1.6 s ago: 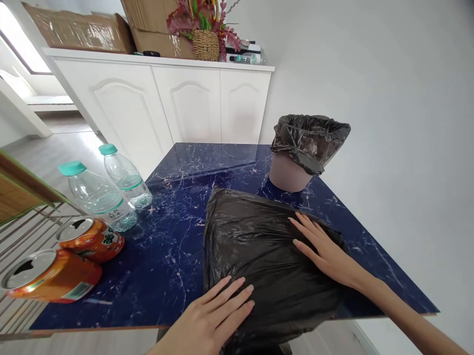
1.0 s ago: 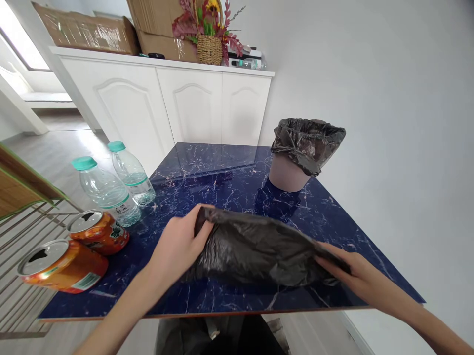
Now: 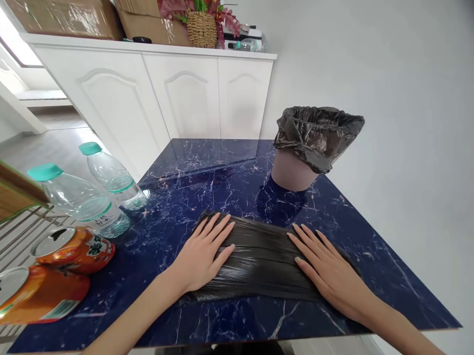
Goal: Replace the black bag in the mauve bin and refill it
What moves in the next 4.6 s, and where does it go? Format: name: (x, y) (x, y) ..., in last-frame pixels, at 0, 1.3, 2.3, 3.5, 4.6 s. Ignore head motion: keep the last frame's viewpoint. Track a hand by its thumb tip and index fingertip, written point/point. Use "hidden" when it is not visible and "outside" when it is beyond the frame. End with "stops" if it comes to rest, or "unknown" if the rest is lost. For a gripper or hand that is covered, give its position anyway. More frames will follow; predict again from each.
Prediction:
spare black plastic bag: (265, 260) (263, 273) (300, 286) (303, 293) (300, 312)
left hand: (231, 250)/(236, 224) (177, 302)/(195, 288) (278, 345)/(293, 297) (258, 341)/(280, 282) (271, 259)/(274, 225)
right hand: (296, 262)/(288, 234) (238, 257)/(237, 227) unknown

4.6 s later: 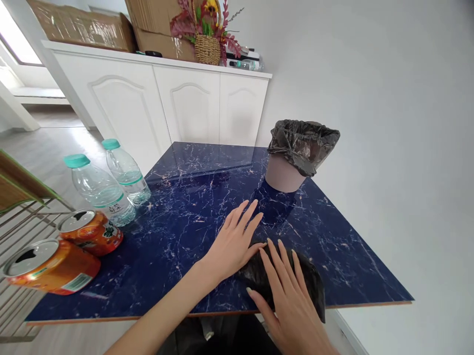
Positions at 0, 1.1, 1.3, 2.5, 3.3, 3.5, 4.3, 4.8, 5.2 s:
spare black plastic bag: (285, 278) (284, 273) (280, 273) (313, 218) stops
left hand: (263, 243)/(267, 214) (262, 257)/(274, 242) (255, 238)/(265, 231) (249, 217)/(250, 230) (243, 209)/(243, 226) (239, 203)/(239, 218) (218, 189)/(219, 209) (208, 197)/(212, 218) (205, 198)/(204, 219)
right hand: (250, 288)/(261, 249) (266, 299)/(270, 264) (259, 323)/(259, 287) (337, 227)/(326, 229) (263, 248)/(260, 223) (258, 250)/(251, 228) (261, 249)/(253, 232) (263, 248)/(254, 236) (262, 249)/(253, 237)

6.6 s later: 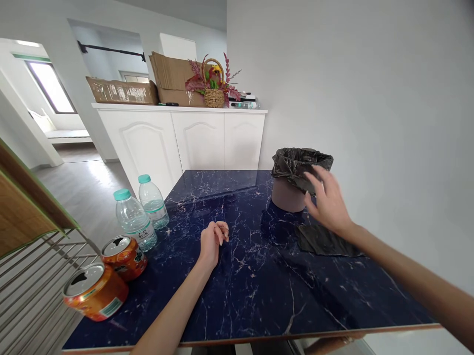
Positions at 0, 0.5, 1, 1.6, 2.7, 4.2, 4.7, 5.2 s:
mauve bin: (293, 188) (293, 188) (269, 197) (242, 245) stops
black bin liner bag: (300, 166) (298, 168) (273, 174) (244, 221) (263, 205) stops
clear bottle with teal cap: (153, 202) (153, 202) (153, 202) (153, 202) (153, 202) hidden (237, 218) (237, 218)
left hand: (218, 222)/(218, 244) (219, 222)/(218, 246) (212, 216)/(219, 224) (202, 218)/(209, 216) (160, 183)/(170, 182) unknown
right hand: (306, 194)/(303, 174) (301, 170)/(306, 163) (282, 178)/(288, 176) (285, 236)/(281, 215) (292, 266)/(286, 266) stops

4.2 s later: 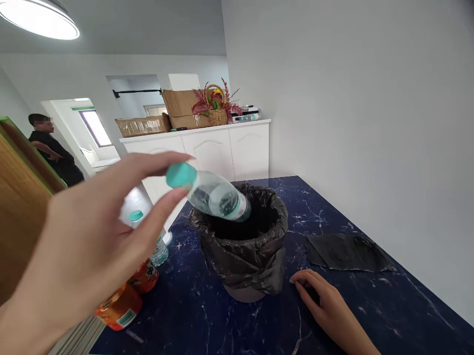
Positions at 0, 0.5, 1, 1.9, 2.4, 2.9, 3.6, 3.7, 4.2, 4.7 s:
clear bottle with teal cap: (152, 245) (152, 245) (152, 245) (233, 218) hidden hidden hidden hidden hidden hidden
orange soda can: (145, 277) (145, 277) (145, 277) (145, 277) (145, 277) (148, 274) (238, 216) stops
orange soda can: (118, 307) (118, 307) (118, 307) (118, 307) (118, 307) (118, 307) (118, 307) (118, 307) (122, 304) (182, 191)

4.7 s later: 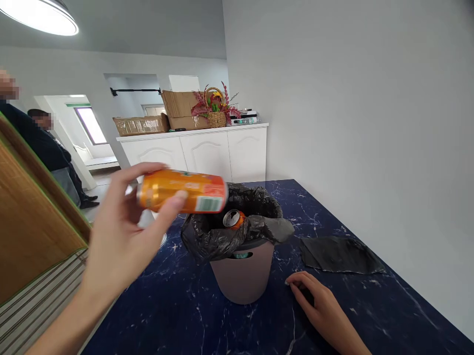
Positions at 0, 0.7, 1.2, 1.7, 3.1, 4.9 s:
mauve bin: (241, 260) (241, 260) (241, 260) (240, 241) (237, 225) (237, 225)
black bin liner bag: (236, 230) (236, 230) (237, 226) (236, 197) (237, 155) (113, 287)
orange soda can: (234, 220) hidden hidden hidden hidden (146, 251)
orange soda can: (183, 192) (237, 220) (237, 220) (235, 197) hidden (183, 246)
left hand: (183, 200)/(164, 169) (202, 210)/(188, 199) (200, 210)/(189, 217) (191, 166)/(191, 172) (188, 86)/(183, 100) unknown
right hand: (292, 284)/(286, 285) (293, 258)/(283, 261) (280, 208)/(290, 221) (277, 152)/(281, 155) (286, 89)/(301, 95) (244, 208)/(256, 229)

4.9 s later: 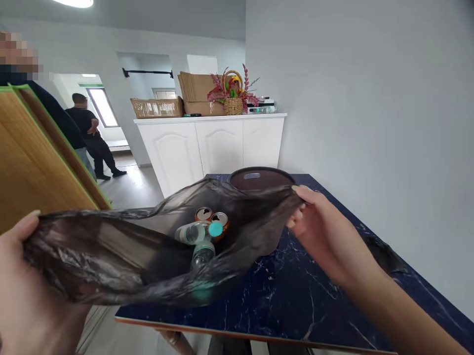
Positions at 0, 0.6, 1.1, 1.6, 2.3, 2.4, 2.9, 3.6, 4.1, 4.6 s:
black bin liner bag: (178, 247) (223, 279) (215, 290) (215, 279) (218, 276) (218, 276) (219, 279) (220, 269) (220, 294) (222, 292)
right hand: (294, 186)/(302, 208) (341, 236)/(350, 266) (254, 285)/(261, 299) (250, 284)/(252, 292) (260, 270)/(263, 289) (265, 257)/(261, 274) (223, 255)/(226, 267) (183, 317)/(179, 276) (214, 261)/(218, 300) (229, 281)/(227, 276)

